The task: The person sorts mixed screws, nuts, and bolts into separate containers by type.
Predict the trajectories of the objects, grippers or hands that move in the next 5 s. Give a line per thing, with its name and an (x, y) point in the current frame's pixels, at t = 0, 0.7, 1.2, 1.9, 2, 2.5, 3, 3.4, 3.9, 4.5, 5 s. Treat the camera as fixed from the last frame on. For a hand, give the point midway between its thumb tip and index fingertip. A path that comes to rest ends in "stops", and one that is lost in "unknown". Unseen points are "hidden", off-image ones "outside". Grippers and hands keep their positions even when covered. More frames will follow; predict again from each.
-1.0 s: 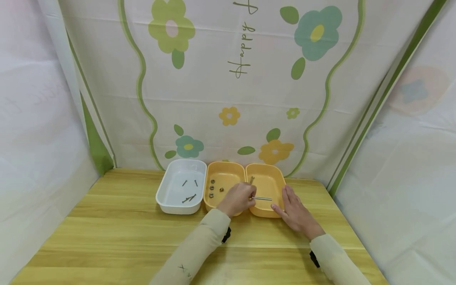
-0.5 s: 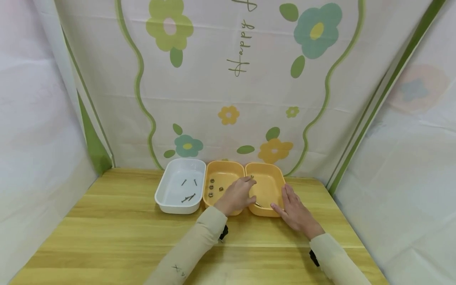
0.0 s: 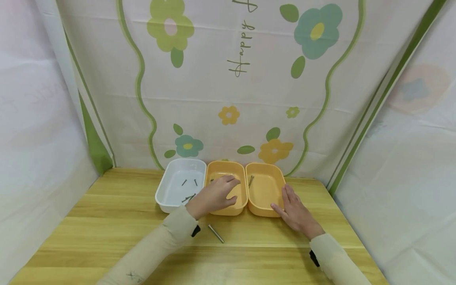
long silver bolt: (216, 234) (216, 234) (216, 234) (216, 235) (216, 236) (217, 236) (221, 233) (228, 227) (236, 215) (245, 203) (254, 197)
left hand: (238, 192) (213, 225) (209, 230) (209, 232) (210, 232) (206, 235) (209, 231) (215, 225) (225, 215) (234, 204) (244, 198)

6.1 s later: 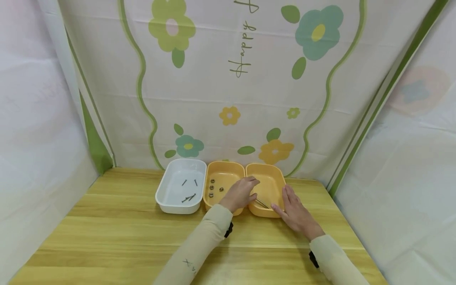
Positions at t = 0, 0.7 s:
long silver bolt: (262, 203) (273, 196)
left hand: (259, 190) (241, 190)

